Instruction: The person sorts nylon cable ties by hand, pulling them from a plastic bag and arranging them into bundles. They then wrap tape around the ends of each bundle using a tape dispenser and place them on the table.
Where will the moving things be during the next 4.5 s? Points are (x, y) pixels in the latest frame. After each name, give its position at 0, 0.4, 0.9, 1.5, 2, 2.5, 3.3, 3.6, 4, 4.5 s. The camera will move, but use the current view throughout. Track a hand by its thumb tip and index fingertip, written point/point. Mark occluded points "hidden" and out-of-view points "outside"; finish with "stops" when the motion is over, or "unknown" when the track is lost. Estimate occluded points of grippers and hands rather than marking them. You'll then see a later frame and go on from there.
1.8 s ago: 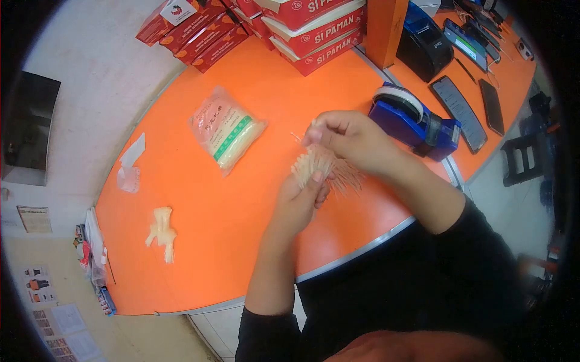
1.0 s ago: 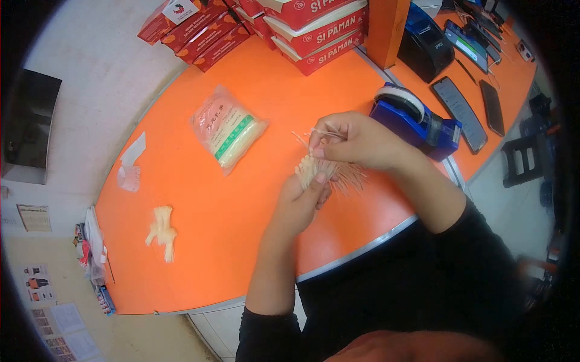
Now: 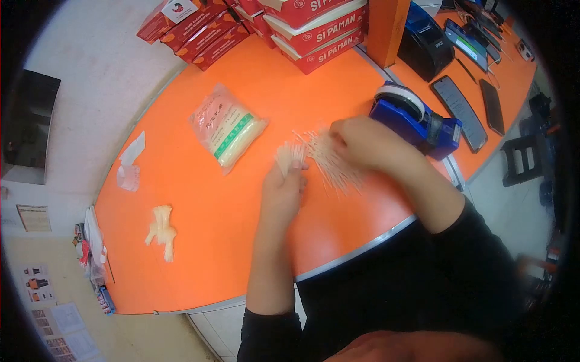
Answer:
small bunch of white cable ties: (288, 161) (298, 167) (319, 172) (312, 169) (309, 167) (312, 168) (275, 164) (224, 171) (183, 194) (161, 218)
left hand: (297, 160)/(305, 168) (313, 163)/(322, 169) (330, 175)/(335, 182) (322, 170)/(332, 177) (315, 164)/(331, 173) (322, 166)/(330, 174) (279, 155)/(296, 158) (220, 161)/(238, 158) (175, 186)/(191, 180) (152, 212)/(167, 201)
right hand: (343, 141)/(342, 139) (315, 156)/(309, 138) (320, 141)/(317, 136) (320, 137)/(307, 121) (315, 143)/(316, 142) (341, 97)/(332, 98) (321, 127)/(321, 128) (307, 220)/(309, 209) (288, 258)/(290, 254) (282, 236)/(284, 231)

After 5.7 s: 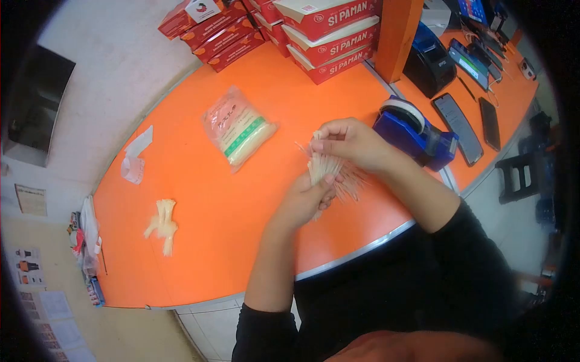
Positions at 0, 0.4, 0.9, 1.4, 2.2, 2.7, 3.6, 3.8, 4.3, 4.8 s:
small bunch of white cable ties: (321, 172) (285, 163) (288, 170) (288, 170) (282, 170) (289, 165) (326, 174) (325, 172) (329, 178) (322, 172)
left hand: (333, 172)/(337, 180) (309, 160)/(308, 162) (315, 166)/(311, 169) (314, 165)/(312, 168) (306, 164)/(301, 166) (307, 162)/(308, 158) (339, 177)/(339, 179) (337, 174)/(337, 177) (340, 178)/(338, 181) (331, 170)/(338, 176)
right hand: (316, 146)/(311, 148) (333, 119)/(331, 127) (317, 155)/(313, 155) (318, 152)/(313, 153) (318, 152)/(313, 150) (343, 122)/(344, 122) (329, 156)/(326, 155) (331, 145)/(327, 144) (327, 164)/(326, 161) (381, 79)/(371, 88)

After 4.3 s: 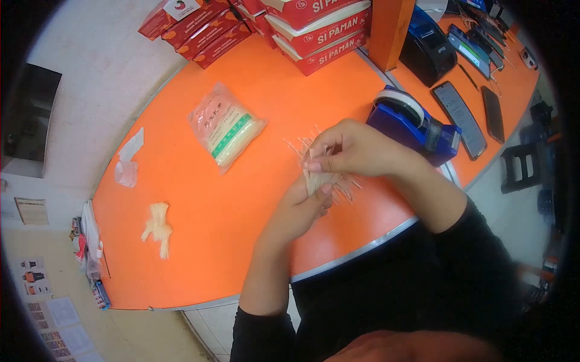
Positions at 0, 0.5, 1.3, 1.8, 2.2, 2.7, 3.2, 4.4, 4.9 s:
small bunch of white cable ties: (317, 181) (310, 174) (315, 172) (314, 175) (267, 169) (273, 173) (269, 167) (249, 168) (255, 170)
large bunch of white cable ties: (341, 182) (341, 182) (341, 182) (341, 182) (341, 182) (341, 182) (341, 182) (322, 174) (332, 182)
left hand: (329, 181)/(328, 183) (319, 173)/(328, 177) (323, 175)/(331, 178) (331, 178)/(332, 179) (289, 166)/(291, 164) (299, 169)/(298, 172) (287, 164)/(293, 169) (253, 172)/(247, 167) (259, 171)/(241, 164)
right hand: (314, 167)/(313, 162) (372, 68)/(361, 79) (359, 82)/(354, 91) (320, 148)/(317, 144) (321, 140)/(322, 141) (319, 138)/(308, 142) (340, 113)/(342, 119) (343, 169)/(341, 161) (334, 179)/(342, 165)

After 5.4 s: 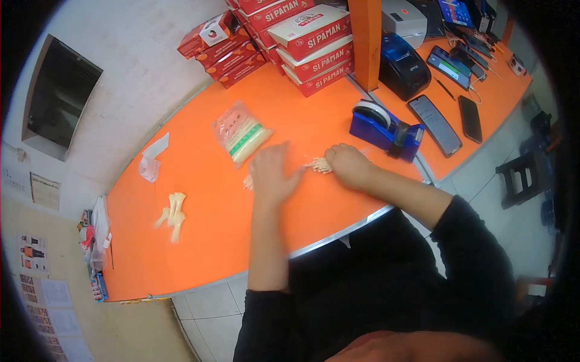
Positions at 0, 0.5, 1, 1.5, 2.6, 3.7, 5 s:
large bunch of white cable ties: (324, 165) (322, 167) (349, 139) (327, 158) (338, 136) (318, 156) (284, 151)
left hand: (295, 165)/(282, 143) (312, 168)/(311, 163) (309, 155)/(300, 139) (320, 133)/(320, 113) (355, 155)/(351, 130) (336, 154)/(335, 151) (297, 143)/(296, 138)
right hand: (338, 166)/(334, 160) (334, 168)/(331, 162) (335, 143)/(331, 143) (320, 175)/(319, 166) (322, 148)/(327, 129) (297, 133)/(291, 124) (326, 141)/(310, 142)

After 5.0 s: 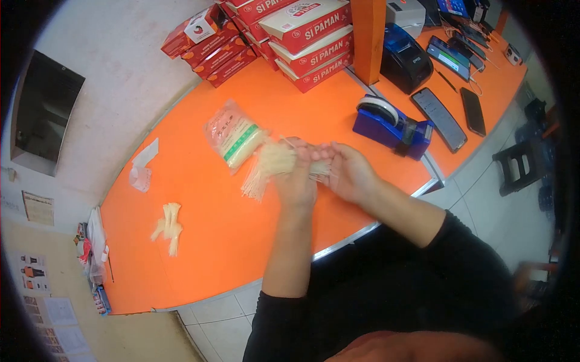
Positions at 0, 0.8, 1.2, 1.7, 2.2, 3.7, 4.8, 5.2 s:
large bunch of white cable ties: (291, 161) (329, 150) (336, 156) (322, 154) (307, 156) (340, 159) (339, 160) (348, 205)
blue tape dispenser: (391, 127) (391, 127) (391, 127) (391, 127) (391, 127) (391, 127) (394, 125) (358, 161)
left hand: (303, 148)/(302, 142) (349, 152)/(343, 147) (357, 151)/(350, 141) (331, 142)/(340, 146) (288, 139)/(306, 144) (351, 158)/(339, 134) (351, 154)/(342, 157) (364, 193)/(353, 192)
right hand: (332, 142)/(314, 144) (358, 104)/(333, 89) (340, 143)/(326, 121) (346, 130)/(330, 120) (331, 171)/(321, 164) (340, 142)/(325, 123) (411, 153)/(414, 119) (392, 183)/(396, 150)

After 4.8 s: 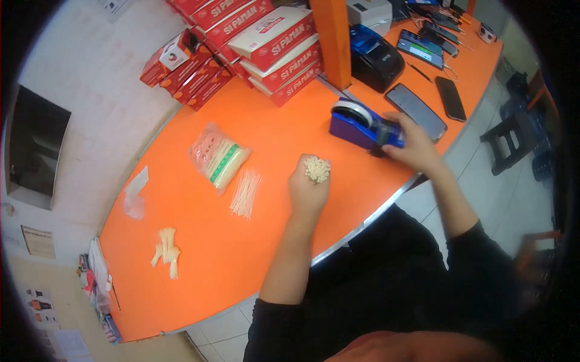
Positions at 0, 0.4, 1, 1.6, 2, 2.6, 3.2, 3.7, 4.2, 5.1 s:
large bunch of white cable ties: (316, 169) (328, 212) (356, 215) (381, 218) (366, 195) (381, 207) (400, 211) (408, 215) (417, 198) (414, 190)
blue tape dispenser: (367, 128) (331, 169) (332, 172) (332, 172) (332, 172) (332, 172) (332, 172) (328, 176) (326, 180) (331, 188)
left hand: (328, 162)/(319, 166) (343, 198)/(332, 199) (393, 214)/(370, 190) (389, 219)/(394, 222) (371, 202)/(371, 196) (382, 219)/(382, 215) (398, 209)/(397, 200) (402, 215)/(402, 222) (411, 203)/(412, 198) (409, 194)/(404, 202)
right hand: (387, 152)/(386, 118) (368, 185)/(368, 153) (377, 219)/(380, 211) (368, 202)/(380, 196) (341, 183)/(346, 179) (412, 249)/(411, 247) (395, 211)/(393, 200) (372, 183)/(365, 189) (360, 180)/(359, 187) (365, 166)/(366, 170)

